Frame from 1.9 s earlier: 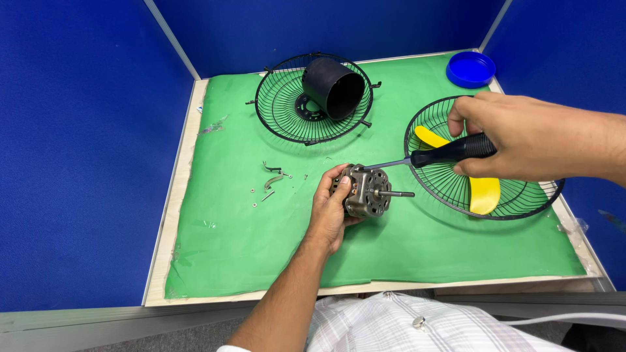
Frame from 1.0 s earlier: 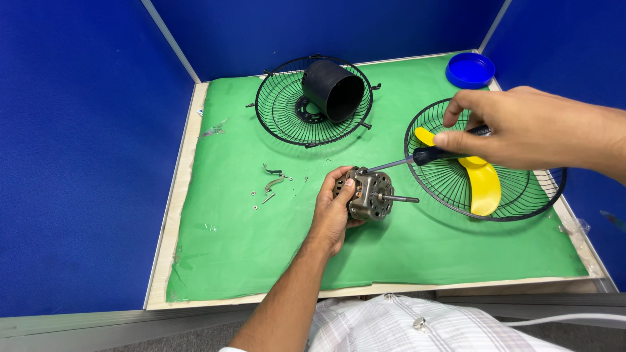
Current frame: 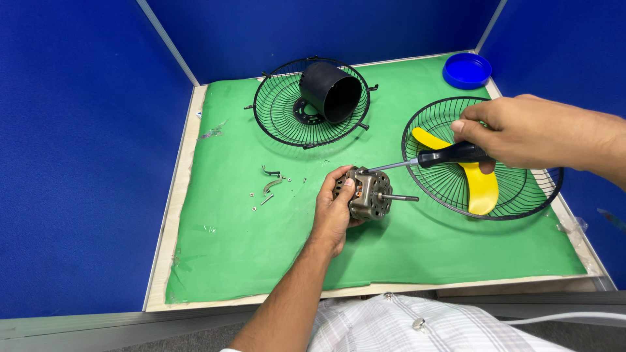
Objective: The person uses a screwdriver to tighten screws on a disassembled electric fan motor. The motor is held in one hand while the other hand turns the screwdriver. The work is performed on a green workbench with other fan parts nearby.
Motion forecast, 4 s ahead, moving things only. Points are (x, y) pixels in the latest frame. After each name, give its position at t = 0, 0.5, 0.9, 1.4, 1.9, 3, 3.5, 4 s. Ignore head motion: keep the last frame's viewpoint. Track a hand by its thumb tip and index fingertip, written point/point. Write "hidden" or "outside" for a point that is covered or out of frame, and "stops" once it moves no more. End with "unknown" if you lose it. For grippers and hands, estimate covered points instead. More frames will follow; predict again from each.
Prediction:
metal fan motor: (364, 194) (364, 197) (357, 196) (351, 199) (350, 195) (348, 197) (351, 202) (350, 203)
black-handled screwdriver: (432, 157) (448, 166) (440, 172) (427, 182) (428, 173) (426, 178) stops
left hand: (350, 181)/(352, 169) (360, 186)/(361, 171) (351, 186)/(351, 171) (344, 189)/(343, 175) (341, 185)/(341, 170) (339, 187)/(338, 171) (343, 191)/(342, 175) (341, 192)/(341, 176)
right hand: (454, 134)/(466, 138) (463, 145)/(469, 155) (456, 177)/(465, 170) (441, 199)/(443, 178) (442, 177)/(444, 166) (437, 185)/(441, 167) (438, 180)/(439, 174) (441, 190)/(448, 179)

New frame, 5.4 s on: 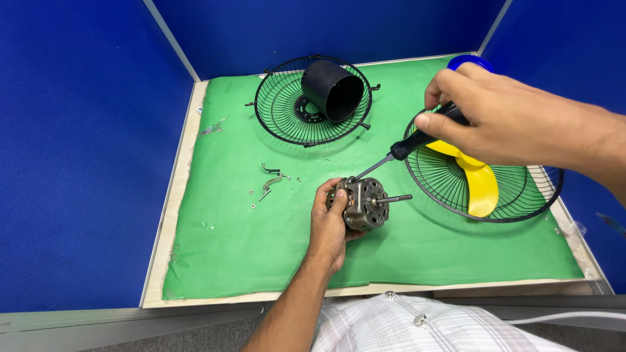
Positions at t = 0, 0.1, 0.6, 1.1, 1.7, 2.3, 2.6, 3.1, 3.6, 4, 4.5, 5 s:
metal fan motor: (360, 203) (360, 203) (360, 204) (359, 203) (360, 203) (358, 200) (359, 200) (359, 201) (362, 199) (360, 195) (349, 167) (347, 170)
black-handled screwdriver: (411, 144) (411, 142) (407, 139) (406, 139) (406, 137) (405, 139) (403, 135) (407, 135) (415, 134) (419, 129) (426, 106) (428, 110)
left hand: (340, 191)/(342, 180) (340, 191)/(341, 180) (338, 191)/(340, 180) (338, 191)/(339, 180) (340, 190)/(341, 180) (338, 190)/(340, 179) (338, 189)/(340, 178) (339, 189)/(341, 179) (343, 188)/(344, 178) (343, 182)/(342, 171) (333, 153)/(333, 143) (332, 155)/(333, 144)
right hand: (420, 124)/(434, 98) (426, 140)/(425, 102) (415, 138)/(419, 94) (418, 135)/(420, 89) (422, 122)/(431, 89) (425, 116)/(440, 99) (416, 128)/(417, 95) (416, 124)/(421, 93) (432, 122)/(442, 94) (435, 123)/(439, 87) (452, 103)/(461, 71) (458, 113)/(456, 82)

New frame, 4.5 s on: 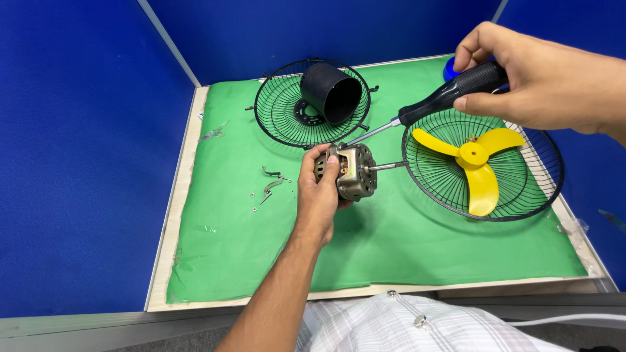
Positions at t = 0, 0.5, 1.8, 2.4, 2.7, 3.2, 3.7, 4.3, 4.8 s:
black-handled screwdriver: (423, 110) (425, 114) (431, 125) (440, 123) (440, 121) (442, 129) (440, 133) (435, 140) (432, 144)
right hand: (449, 107)/(457, 74) (455, 116)/(452, 86) (464, 115)/(479, 104) (478, 96)/(485, 99) (471, 120)/(481, 87) (475, 136)/(474, 102) (473, 141)/(478, 111) (458, 143)/(469, 124) (457, 133)/(463, 133)

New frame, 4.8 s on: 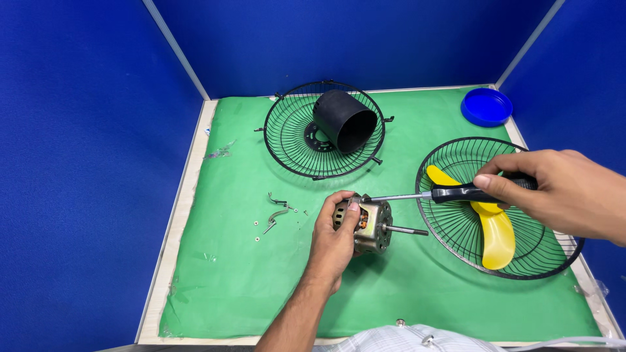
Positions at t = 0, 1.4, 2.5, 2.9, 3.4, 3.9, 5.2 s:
metal fan motor: (364, 224) (364, 223) (369, 226) (371, 221) (372, 218) (379, 221) (371, 216)
black-handled screwdriver: (452, 194) (447, 205) (450, 196) (453, 190) (455, 199) (456, 185) (449, 191)
left hand: (355, 204)/(355, 196) (356, 205)/(355, 195) (359, 207)/(360, 197) (363, 200)/(363, 191) (363, 198)/(363, 190) (368, 200)/(369, 192) (360, 194)/(361, 185)
right hand: (480, 187)/(485, 185) (464, 206)/(474, 210) (473, 213)/(464, 188) (476, 206)/(462, 178) (468, 213)/(469, 194) (473, 197)/(462, 170) (455, 207)/(458, 185)

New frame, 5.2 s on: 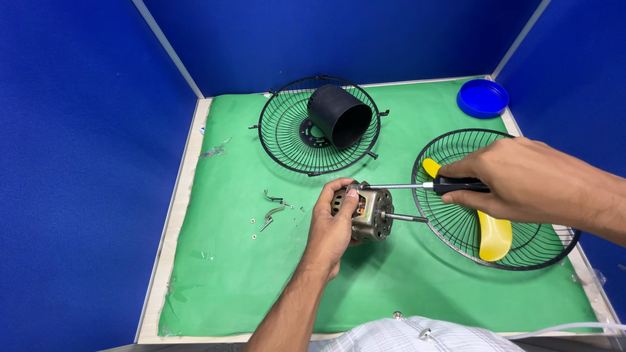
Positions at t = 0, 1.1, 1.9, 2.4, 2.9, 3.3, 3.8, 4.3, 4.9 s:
metal fan motor: (365, 212) (352, 218) (354, 225) (362, 224) (364, 192) (359, 189) (356, 198) (364, 209) (364, 209)
black-handled screwdriver: (442, 186) (444, 190) (395, 208) (391, 215) (392, 199) (388, 195) (382, 186) (424, 176) (420, 177)
long silver screw: (266, 226) (266, 226) (266, 226) (266, 226) (268, 229) (284, 220) (306, 207) (347, 178) (374, 188)
left hand: (353, 190)/(355, 182) (334, 197)/(333, 184) (346, 208)/(333, 199) (302, 236)/(296, 227) (272, 234)/(262, 226) (269, 233)/(258, 217) (310, 208)/(308, 200) (347, 173)/(344, 166) (386, 172)/(370, 162)
right hand: (448, 202)/(451, 179) (425, 204)/(430, 206) (365, 224)/(365, 193) (360, 222)/(369, 202) (368, 177)/(368, 195) (362, 175)/(364, 196) (347, 190)/(369, 190) (400, 171)/(399, 178) (386, 182)/(378, 168)

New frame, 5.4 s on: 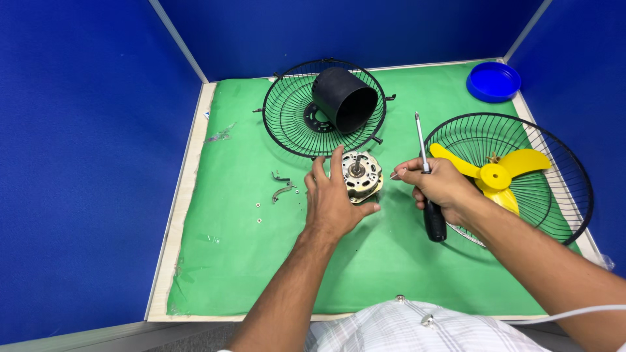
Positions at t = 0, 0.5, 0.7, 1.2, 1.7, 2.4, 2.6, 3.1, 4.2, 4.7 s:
metal fan motor: (360, 177) (354, 180) (356, 180) (365, 172) (372, 177) (377, 189) (373, 192) (364, 197) (360, 196) (356, 193)
black-handled screwdriver: (427, 177) (423, 169) (432, 148) (431, 122) (423, 117) (413, 127) (412, 136) (410, 166) (402, 195) (392, 193)
long silver screw: (395, 175) (388, 167) (397, 152) (384, 134) (378, 136) (376, 145) hidden hidden hidden hidden
left hand: (375, 212)/(342, 149) (366, 187)/(337, 156) (354, 177)/(339, 162) (343, 152)/(370, 156) (349, 158)/(375, 163) (352, 159)/(383, 174) (347, 160)/(381, 176) (342, 166)/(375, 186) (320, 196)/(322, 201) (295, 196)/(290, 195)
right hand: (399, 177)/(397, 176) (397, 163)/(391, 163) (399, 145)/(391, 141) (392, 125)/(391, 121) (382, 128)/(383, 127) (378, 139)/(380, 145) (376, 144)/(371, 151) (372, 164)/(359, 159) (365, 197)/(366, 169) (353, 194)/(360, 168)

